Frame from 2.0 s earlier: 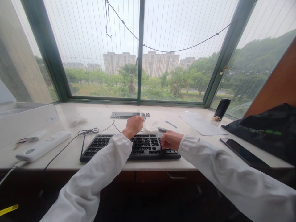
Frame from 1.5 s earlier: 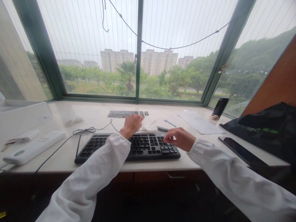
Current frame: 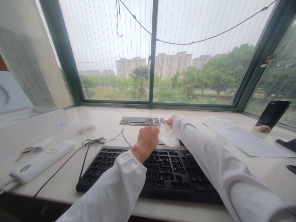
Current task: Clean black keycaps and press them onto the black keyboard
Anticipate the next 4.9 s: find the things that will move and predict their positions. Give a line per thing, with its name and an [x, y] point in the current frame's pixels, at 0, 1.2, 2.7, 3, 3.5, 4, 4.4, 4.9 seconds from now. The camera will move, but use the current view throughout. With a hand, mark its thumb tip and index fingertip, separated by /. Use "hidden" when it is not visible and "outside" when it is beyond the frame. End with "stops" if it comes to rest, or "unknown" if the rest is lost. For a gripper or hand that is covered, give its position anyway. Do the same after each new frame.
white cleaning wipe: [167, 136] [171, 136] [172, 146] [174, 145] [171, 133] [172, 141] stops
black keycap: [165, 122] [167, 130] [172, 131] [170, 131] [171, 129] [177, 134] [180, 134] [188, 152]
left hand: [157, 133]/[157, 136] [169, 133]/[169, 129] [173, 135]/[171, 127] [172, 135]/[171, 127] [171, 132]/[172, 128] [177, 137]/[175, 130] [177, 134]/[175, 131] [165, 132]/[163, 132]
right hand: [164, 122]/[167, 125] [174, 129]/[176, 131] [172, 134]/[170, 130] [171, 134]/[171, 131] [172, 130]/[173, 130] [178, 140]/[174, 133] [183, 140]/[178, 134] [194, 160]/[187, 152]

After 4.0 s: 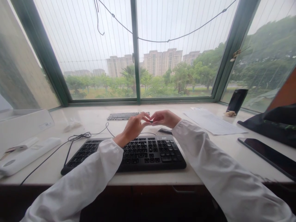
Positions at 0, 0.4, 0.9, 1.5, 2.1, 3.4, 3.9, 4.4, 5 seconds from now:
black keycap: [151, 121] [153, 121] [160, 135] [165, 147] stops
left hand: [152, 123]/[150, 118] [151, 121]/[151, 119] [143, 122]/[143, 122] [144, 124]/[144, 123] stops
right hand: [152, 126]/[150, 121] [154, 125]/[153, 121] [162, 139]/[161, 135] [167, 153]/[166, 147] [167, 152]/[165, 147] [167, 151]/[165, 147] [167, 153]/[166, 148] [168, 149]/[167, 147] [167, 150]/[164, 147]

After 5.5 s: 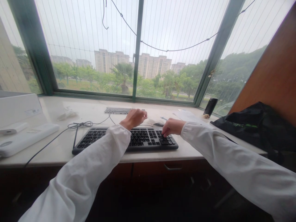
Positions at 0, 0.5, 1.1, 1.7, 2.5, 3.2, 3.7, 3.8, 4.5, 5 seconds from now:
left hand: [147, 117]/[146, 117] [147, 117]/[145, 117] [147, 117]/[146, 117] [146, 117]/[145, 117] [147, 117]/[146, 117] [147, 117]/[146, 118] [146, 117]/[146, 118] [146, 117]/[146, 118] [142, 116]/[140, 117] [140, 116]/[137, 118]
right hand: [164, 137]/[162, 134] [165, 138]/[163, 135] [165, 137]/[162, 136] [164, 141]/[162, 136] [163, 138]/[162, 134] [163, 139]/[162, 135] [165, 138]/[162, 135] [164, 138]/[162, 135] [160, 121]/[161, 122] [146, 119]/[146, 119]

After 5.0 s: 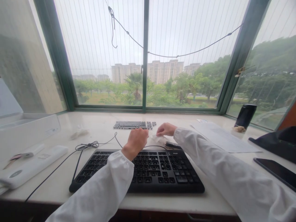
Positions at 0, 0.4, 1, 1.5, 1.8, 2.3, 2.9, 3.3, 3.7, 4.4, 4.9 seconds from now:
black keycap: [154, 125] [154, 125] [155, 124] [157, 135] [159, 140] [161, 141] [161, 141] [161, 133] stops
left hand: [148, 135]/[146, 137] [148, 136]/[146, 138] [148, 136]/[145, 137] [149, 142]/[147, 142] [154, 144]/[153, 144] [152, 142]/[154, 139] [149, 142]/[153, 143] [158, 133]/[158, 133] [159, 132]/[157, 131] [159, 132]/[158, 134] [157, 132]/[157, 135]
right hand: [156, 137]/[157, 136] [155, 124]/[158, 126] [151, 127]/[156, 127] [157, 136]/[159, 136] [158, 140]/[160, 140] [158, 141]/[159, 141] [158, 142]/[159, 142] [156, 138]/[157, 138] [156, 135]/[155, 135] [158, 134]/[155, 135] [157, 135]/[155, 132]

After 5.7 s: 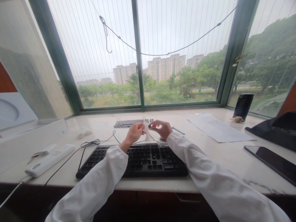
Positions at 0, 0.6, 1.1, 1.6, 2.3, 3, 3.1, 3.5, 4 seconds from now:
white cleaning wipe: [148, 131] [150, 134] [150, 135] [150, 136] [152, 135] [140, 138] [139, 140] [134, 143] [132, 143]
black keycap: [149, 126] [150, 125] [149, 124] [149, 125] [148, 125] [158, 129] [160, 133] [163, 154] [165, 155]
left hand: [147, 126]/[148, 128] [149, 125]/[151, 127] [150, 125]/[152, 128] [150, 127]/[150, 130] [150, 125]/[152, 126] [141, 130]/[142, 126] [141, 130]/[142, 129] [140, 131]/[142, 132] [140, 131]/[141, 133]
right hand: [149, 128]/[149, 125] [149, 128]/[150, 124] [149, 128]/[149, 126] [149, 128]/[148, 127] [150, 127]/[149, 125] [156, 128]/[159, 128] [159, 132]/[162, 132] [164, 156]/[166, 154] [166, 158]/[166, 156]

